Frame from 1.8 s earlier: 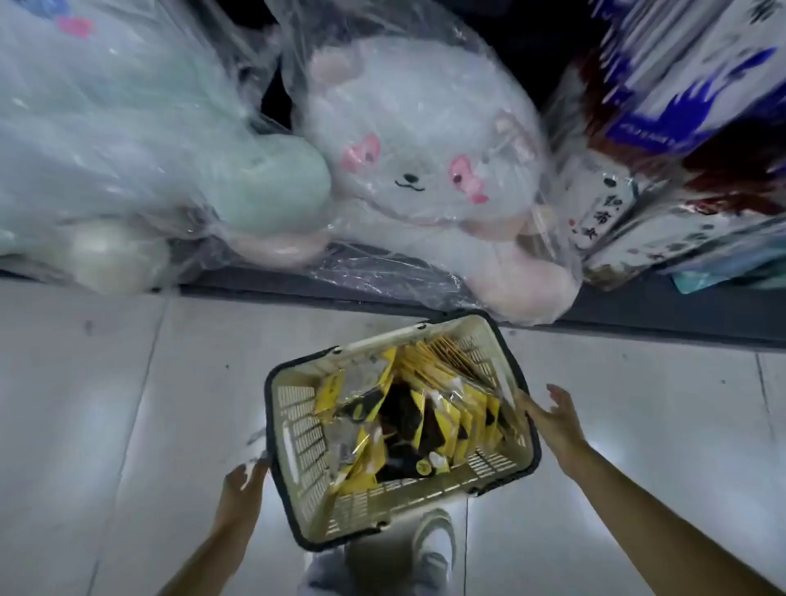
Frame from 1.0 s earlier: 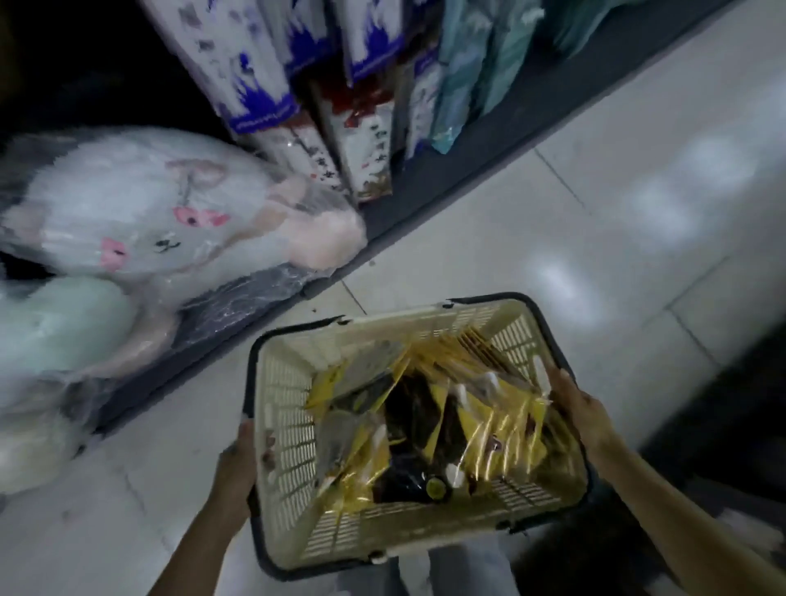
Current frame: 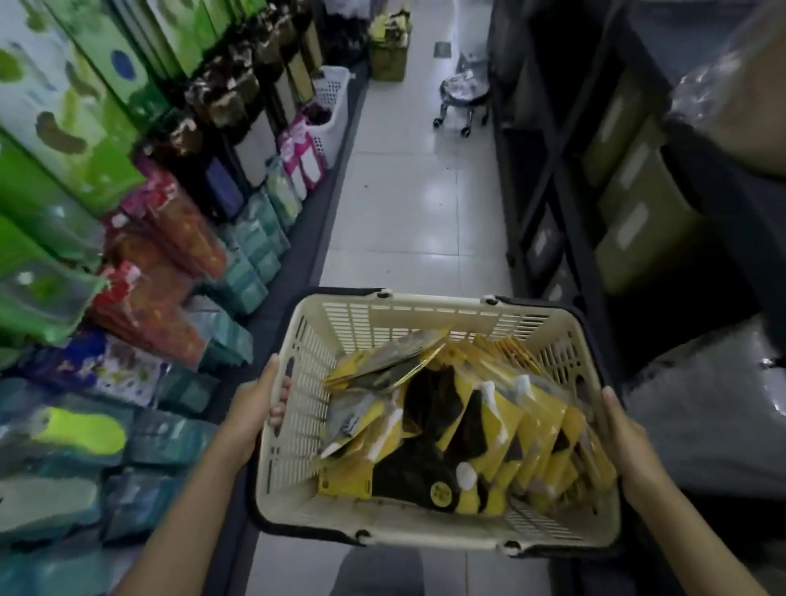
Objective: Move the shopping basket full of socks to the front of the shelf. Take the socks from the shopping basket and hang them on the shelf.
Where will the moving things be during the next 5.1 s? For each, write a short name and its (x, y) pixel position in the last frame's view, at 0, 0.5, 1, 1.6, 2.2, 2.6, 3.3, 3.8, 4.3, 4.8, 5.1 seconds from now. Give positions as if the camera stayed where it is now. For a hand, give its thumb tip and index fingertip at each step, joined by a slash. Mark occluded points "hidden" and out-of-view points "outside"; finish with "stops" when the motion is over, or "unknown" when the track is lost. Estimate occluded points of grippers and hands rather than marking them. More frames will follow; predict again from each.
beige shopping basket with black rim: (436, 420) (447, 171) (421, 52) outside outside outside outside (387, 54) (385, 60) (395, 44) (395, 44)
left hand: (280, 354)/(294, 387) (348, 135)/(353, 160) (344, 45)/(349, 63) outside outside outside (361, 23)/(370, 23) (376, 87)/(384, 86) (370, 98)/(377, 99) (382, 73)/(377, 83) (384, 71)/(380, 82)
right hand: (600, 390)/(573, 407) (561, 169)/(541, 197) (496, 54)/(486, 71) outside/(491, 5) outside outside outside/(385, 6) (384, 55)/(387, 63) (377, 63)/(382, 69) (379, 77)/(370, 80) (383, 81)/(376, 85)

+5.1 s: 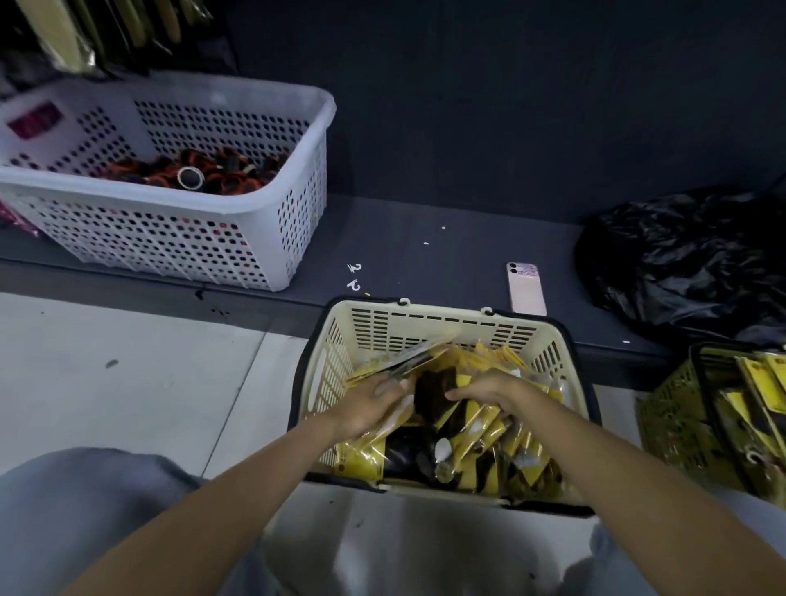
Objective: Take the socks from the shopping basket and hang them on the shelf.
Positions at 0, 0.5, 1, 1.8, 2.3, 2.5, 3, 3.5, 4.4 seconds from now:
yellow pack of plain black socks: hidden hidden (622, 98) outside outside outside outside outside hidden
yellow pack of black socks: hidden hidden (482, 152) (218, 18) outside outside outside outside outside
yellow pack of black socks with orange logo: (436, 391) (510, 348) (414, 160) (156, 34) outside outside outside outside outside
left hand: (412, 378)/(405, 379) (466, 310)/(439, 330) (469, 161)/(436, 183) (189, 47)/(186, 55) outside outside outside outside outside
right hand: (441, 395)/(466, 381) (553, 354)/(556, 353) (516, 240)/(507, 210) outside outside outside outside outside outside

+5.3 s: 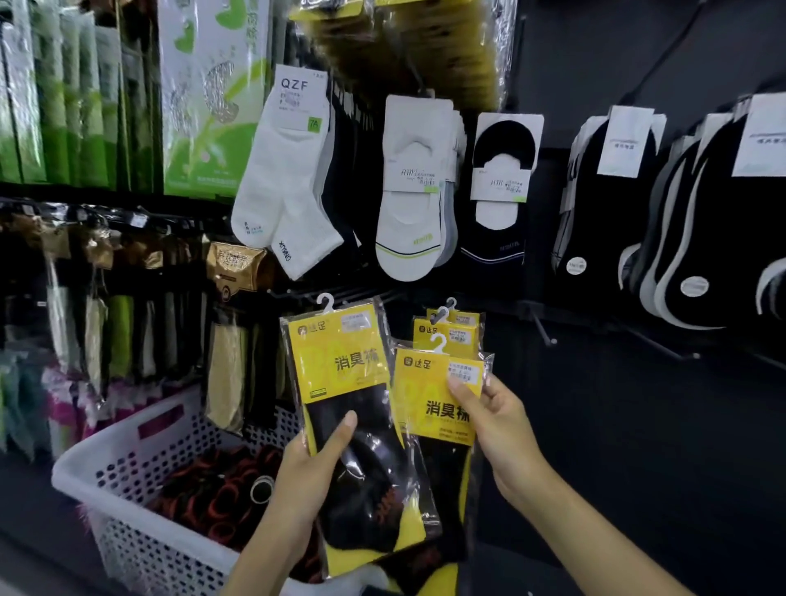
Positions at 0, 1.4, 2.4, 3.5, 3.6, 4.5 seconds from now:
yellow pack of black socks: (436, 467) (450, 367) hidden hidden hidden hidden
yellow pack of black socks with orange logo: (356, 430) (380, 443) (433, 391) (412, 369) stops
left hand: (356, 414)/(355, 407) (382, 440)/(384, 425) (418, 456)/(403, 431) outside outside (506, 536)/(523, 536)
right hand: (451, 378)/(446, 364) (421, 369)/(402, 358) (472, 403)/(467, 406) outside outside (581, 576)/(591, 507)

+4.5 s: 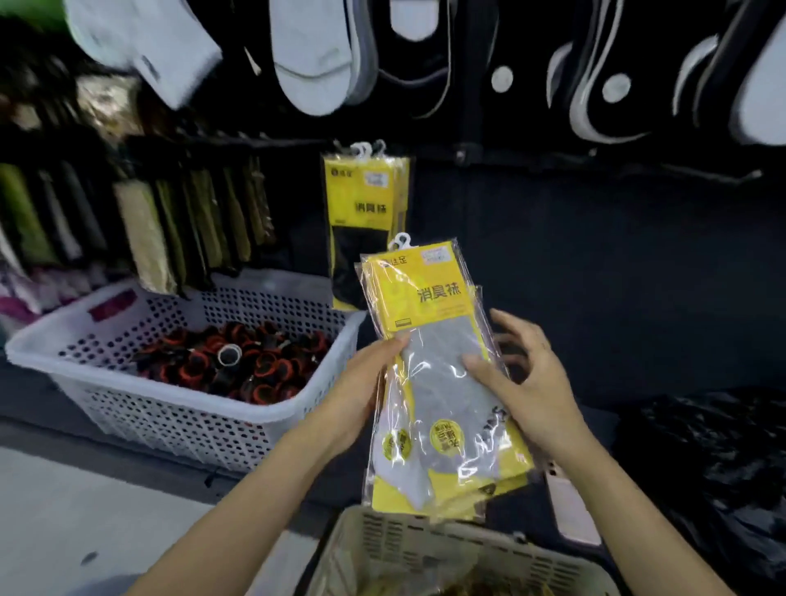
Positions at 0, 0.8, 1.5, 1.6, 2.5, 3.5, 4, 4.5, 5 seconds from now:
yellow pack of gray socks: (445, 375) (329, 285) (346, 273) (348, 273) (350, 191) hidden hidden hidden hidden
yellow pack of black socks with orange logo: hidden hidden hidden hidden (337, 284) (369, 248) (347, 193) hidden hidden
yellow pack of white socks with green logo: (399, 424) (281, 293) (262, 283) (246, 276) (282, 296) (249, 287) (305, 307) (352, 267) (368, 242)
yellow pack of plain white socks: hidden (285, 321) (242, 308) (213, 296) (257, 315) (220, 300) (283, 304) (257, 301) (290, 302)
left hand: (410, 337)/(428, 340) (286, 245)/(303, 253) (231, 226)/(250, 264) (206, 215)/(198, 273) (248, 231)/(266, 268) (209, 225)/(216, 260) (288, 246)/(294, 263) (198, 223)/(178, 277) (238, 226)/(258, 274)
right hand: (465, 355)/(486, 309) (358, 217)/(359, 225) (381, 198)/(382, 208) (373, 197)/(373, 202) (335, 210)/(327, 228) (401, 208)/(412, 210) (336, 223)/(334, 217) (368, 185)/(359, 180) (396, 211)/(414, 210)

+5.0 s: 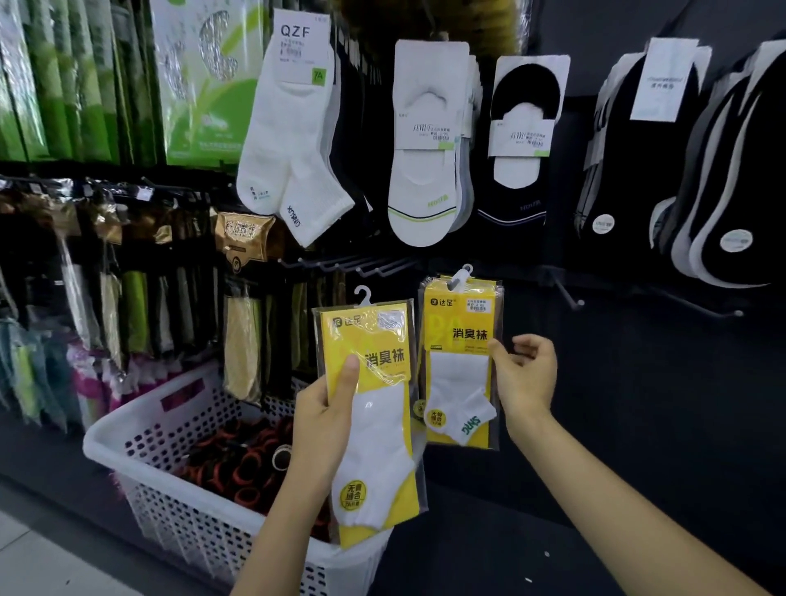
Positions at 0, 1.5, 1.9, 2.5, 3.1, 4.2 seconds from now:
yellow pack of plain white socks: (371, 420) (465, 346) (449, 345) stops
yellow pack of gray socks: hidden hidden hidden outside outside (516, 437)
yellow pack of black socks with orange logo: hidden hidden hidden outside outside (371, 412)
left hand: (354, 359)/(368, 410) (454, 314)/(433, 301) (472, 496)/(466, 481) outside outside (369, 375)/(363, 353)
right hand: (493, 338)/(511, 337) (484, 315)/(484, 326) (528, 489)/(523, 477) outside outside (548, 377)/(523, 376)

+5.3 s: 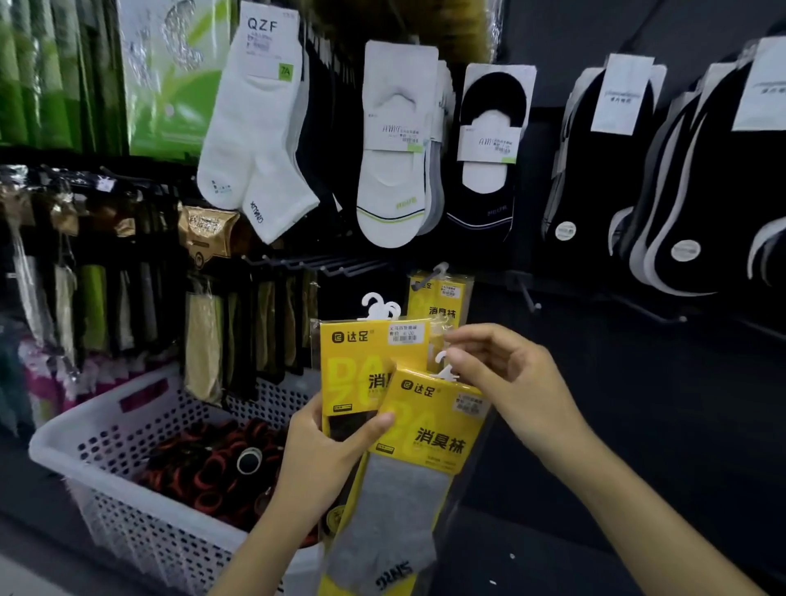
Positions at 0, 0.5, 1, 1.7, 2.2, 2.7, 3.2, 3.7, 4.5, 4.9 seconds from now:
yellow pack of gray socks: (405, 485) (399, 487) (386, 498) (383, 472) (423, 396) (425, 402) (425, 342) (425, 342) (425, 342) hidden
yellow pack of black socks with orange logo: (359, 424) (346, 425) (343, 423) (323, 405) (252, 404) (263, 405) (305, 428) (301, 422) (289, 424) (330, 439)
yellow pack of black socks with orange logo: hidden hidden hidden hidden hidden hidden (367, 416) (428, 409) (430, 354) (420, 326)
yellow pack of dark socks: hidden hidden hidden hidden hidden hidden hidden (347, 397) (340, 413) (395, 429)
left hand: (391, 417)/(382, 390) (383, 417)/(376, 389) (378, 414)/(372, 389) (345, 390)/(341, 376) (250, 361)/(240, 350) (260, 360)/(256, 348) (302, 376)/(301, 357) (290, 376)/(294, 360) (279, 372)/(283, 362) (320, 386)/(327, 367)
right hand: (450, 355)/(441, 336) (437, 354)/(429, 351) (430, 356)/(432, 357) (426, 383)/(420, 377) (431, 307)/(434, 307) (436, 307)/(441, 312) (425, 323)/(416, 330) (442, 343)/(437, 329) (459, 328)/(469, 330) (392, 365)/(383, 364)

